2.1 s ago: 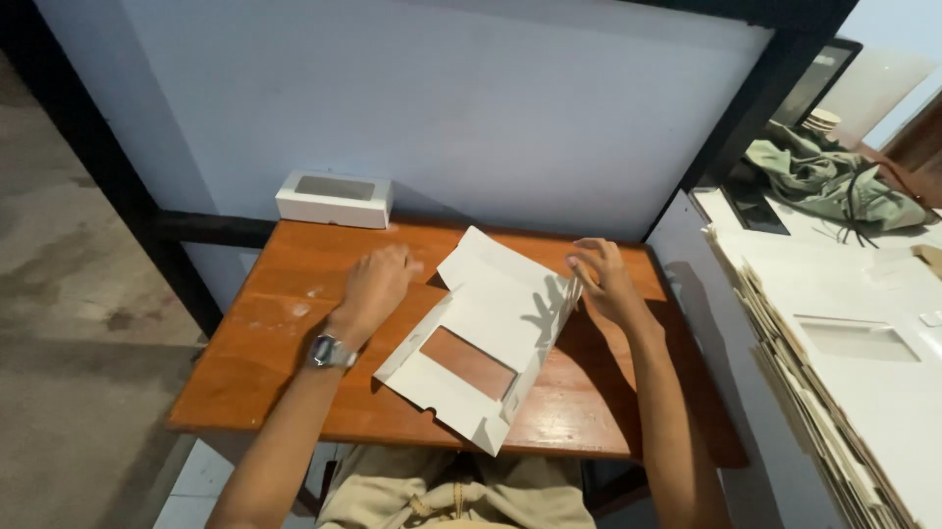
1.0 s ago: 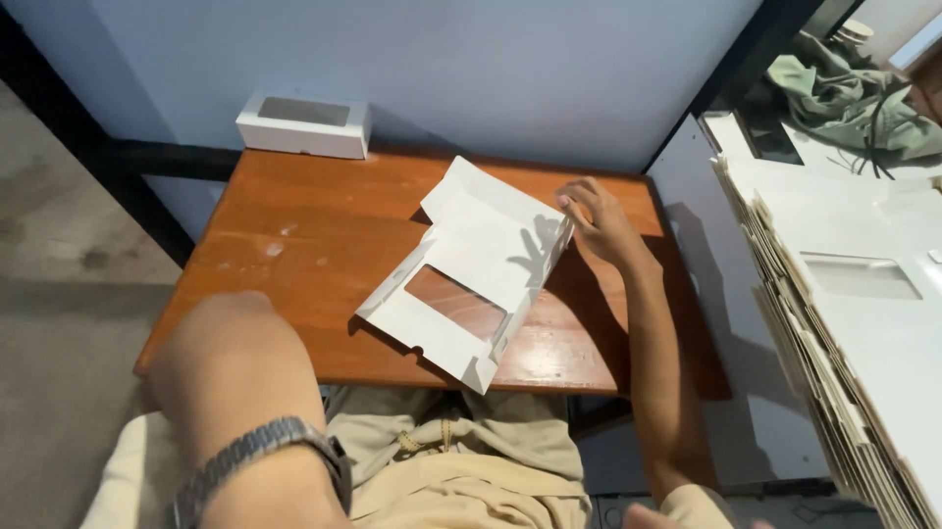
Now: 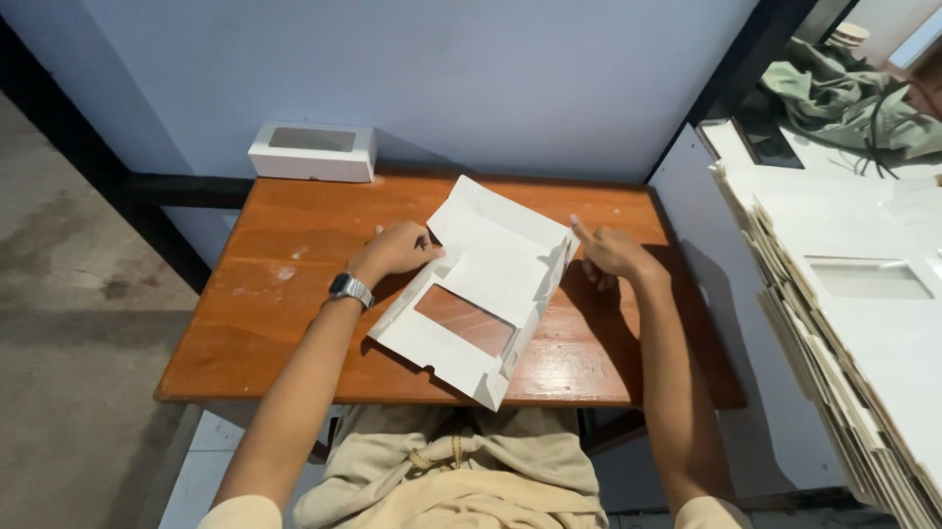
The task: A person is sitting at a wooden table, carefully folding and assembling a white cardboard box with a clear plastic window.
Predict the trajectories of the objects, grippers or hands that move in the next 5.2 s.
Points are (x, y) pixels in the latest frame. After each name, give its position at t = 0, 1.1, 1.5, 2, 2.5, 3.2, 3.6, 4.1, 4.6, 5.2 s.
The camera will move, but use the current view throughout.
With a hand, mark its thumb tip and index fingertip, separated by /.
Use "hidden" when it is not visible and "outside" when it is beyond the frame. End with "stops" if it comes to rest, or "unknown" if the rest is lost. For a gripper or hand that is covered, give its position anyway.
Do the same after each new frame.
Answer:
unfolded white cardboard box with window: (480, 285) (492, 242) (491, 224) (497, 227) (516, 238) (502, 240) (503, 245) (504, 238) (500, 257) (503, 258)
left hand: (444, 256)/(430, 259) (445, 234)/(426, 219) (454, 219)/(435, 209) (452, 211)/(441, 207) (475, 232)/(460, 223) (451, 214)/(456, 228) (468, 241)/(466, 243) (439, 198)/(444, 184) (453, 211)/(454, 218) (446, 210)/(440, 206)
right hand: (567, 218)/(589, 281) (578, 185)/(566, 244) (572, 176)/(545, 235) (564, 174)/(533, 223) (582, 181)/(565, 211) (568, 174)/(541, 208) (570, 179)/(550, 215) (571, 176)/(540, 202) (560, 178)/(531, 207) (559, 182)/(530, 211)

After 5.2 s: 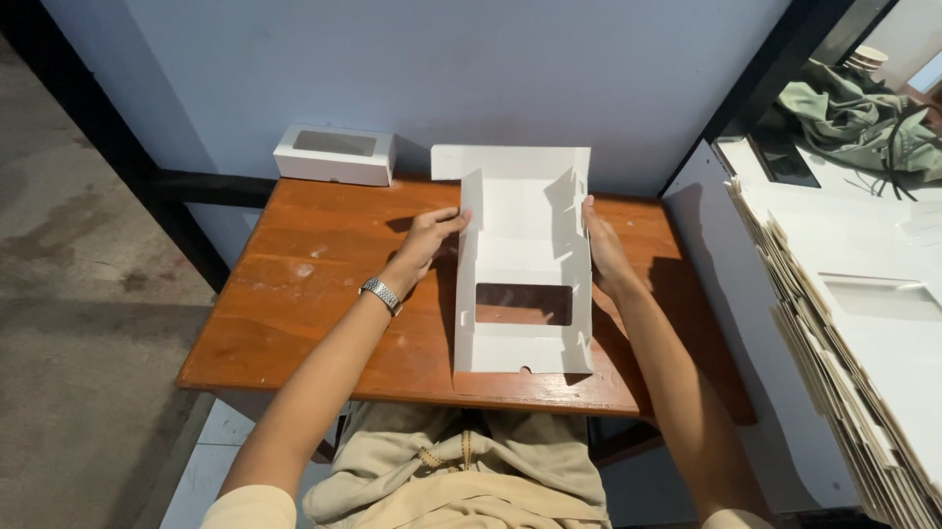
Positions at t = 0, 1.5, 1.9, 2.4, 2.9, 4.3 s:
unfolded white cardboard box with window: (524, 260) (516, 272) (504, 275) (502, 281) (491, 287) (506, 310)
left hand: (468, 212)/(461, 209) (460, 203)/(462, 217) (442, 201)/(451, 218) (444, 207)/(441, 207) (454, 200)/(451, 202) (462, 201)/(451, 203)
right hand: (583, 187)/(552, 216) (580, 194)/(549, 217) (574, 198)/(543, 226) (571, 194)/(540, 224) (569, 194)/(544, 224) (560, 204)/(545, 221)

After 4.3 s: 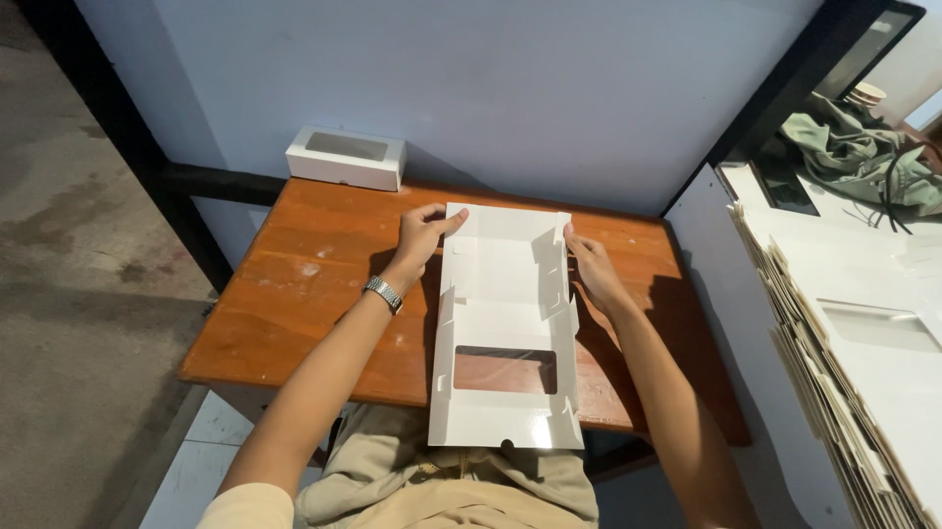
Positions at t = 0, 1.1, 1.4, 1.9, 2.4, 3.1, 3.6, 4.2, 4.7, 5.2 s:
unfolded white cardboard box with window: (505, 323) (520, 323) (539, 323) (530, 323) (526, 325) (509, 320) (507, 314) (496, 300) (506, 302) (506, 301)
left hand: (467, 212)/(456, 214) (466, 221)/(459, 228) (484, 223)/(480, 236) (471, 226)/(467, 239) (473, 229)/(468, 231) (455, 233)/(433, 217) (464, 270)/(463, 242) (414, 257)/(441, 237) (440, 275)/(433, 252) (465, 279)/(449, 223)
right hand: (564, 221)/(548, 237) (568, 219)/(556, 246) (577, 216)/(570, 236) (574, 217)/(568, 244) (579, 215)/(566, 231) (557, 260)/(570, 245) (558, 273)/(556, 251) (581, 280)/(560, 264) (567, 296)/(566, 276) (557, 289)/(561, 251)

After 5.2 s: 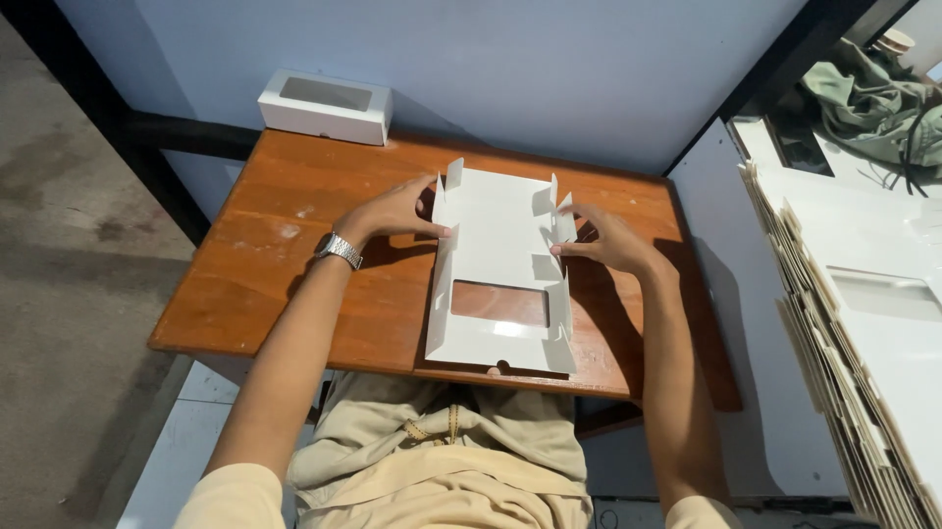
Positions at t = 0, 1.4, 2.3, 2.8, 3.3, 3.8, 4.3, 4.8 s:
unfolded white cardboard box with window: (500, 266) (499, 237) (500, 240) (492, 246) (474, 227) (464, 223) (441, 219) (437, 218)
left hand: (456, 243)/(440, 181) (445, 158)/(447, 151) (445, 178)/(458, 136) (443, 176)/(429, 141) (440, 178)/(433, 124) (526, 227)/(516, 208) (517, 214)/(512, 207) (511, 211)/(506, 204)
right hand: (554, 254)/(559, 213) (563, 204)/(573, 182) (580, 204)/(578, 160) (561, 197)/(570, 172) (554, 191)/(566, 188) (532, 210)/(548, 202) (518, 220)/(527, 206) (534, 205)/(532, 210)

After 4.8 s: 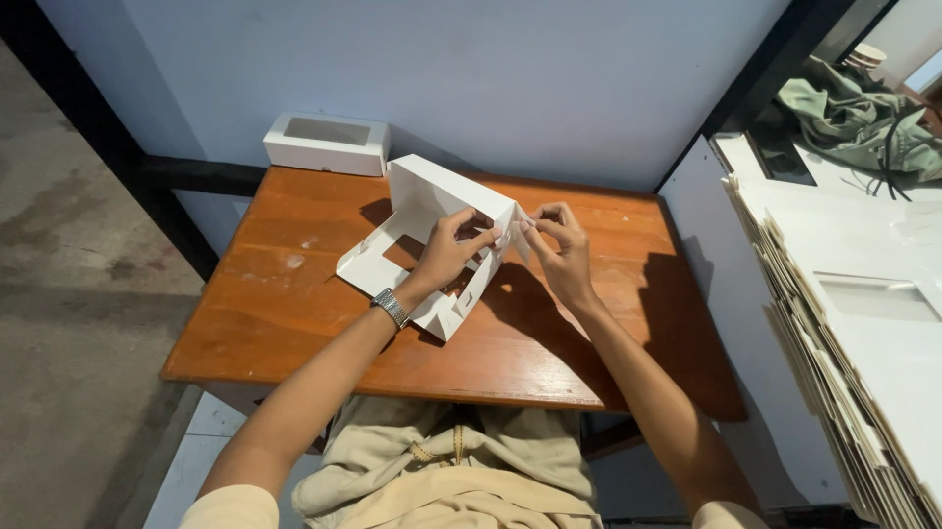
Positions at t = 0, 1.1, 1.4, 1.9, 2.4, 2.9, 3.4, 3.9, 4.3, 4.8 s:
right hand: (524, 225)/(523, 230) (514, 230)/(512, 239) (513, 231)/(512, 241) (517, 229)/(513, 241) (517, 229)/(514, 238) (515, 231)/(512, 236) (514, 231)/(512, 242) (514, 233)/(514, 240) (512, 235)/(512, 245) (504, 243)/(505, 233)

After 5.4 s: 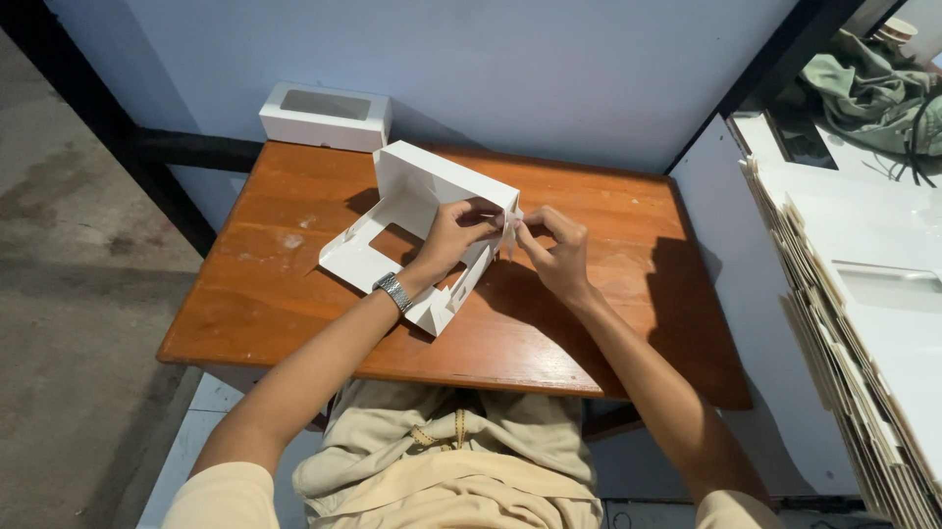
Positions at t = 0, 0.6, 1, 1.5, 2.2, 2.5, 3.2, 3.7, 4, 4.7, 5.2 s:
unfolded white cardboard box with window: (424, 232) (422, 232) (422, 231) (426, 232) (420, 231) (434, 236) (434, 231) (473, 246) (514, 242) (512, 158) (502, 195)
left hand: (508, 221)/(508, 205) (509, 222)/(507, 205) (509, 223)/(507, 208) (499, 222)/(498, 204) (513, 234)/(504, 213) (529, 247)/(525, 237) (529, 267)/(533, 254) (545, 309)/(552, 294) (533, 302)/(546, 303) (482, 245)/(484, 249) (478, 239)/(484, 219)
right hand: (517, 221)/(518, 223) (515, 223)/(514, 225) (510, 225)/(511, 227) (508, 222)/(507, 225) (522, 210)/(508, 216) (569, 198)/(545, 198) (559, 188)/(546, 182) (586, 190)/(578, 190) (621, 176)/(595, 173) (595, 169)/(612, 175) (549, 217)/(550, 232)

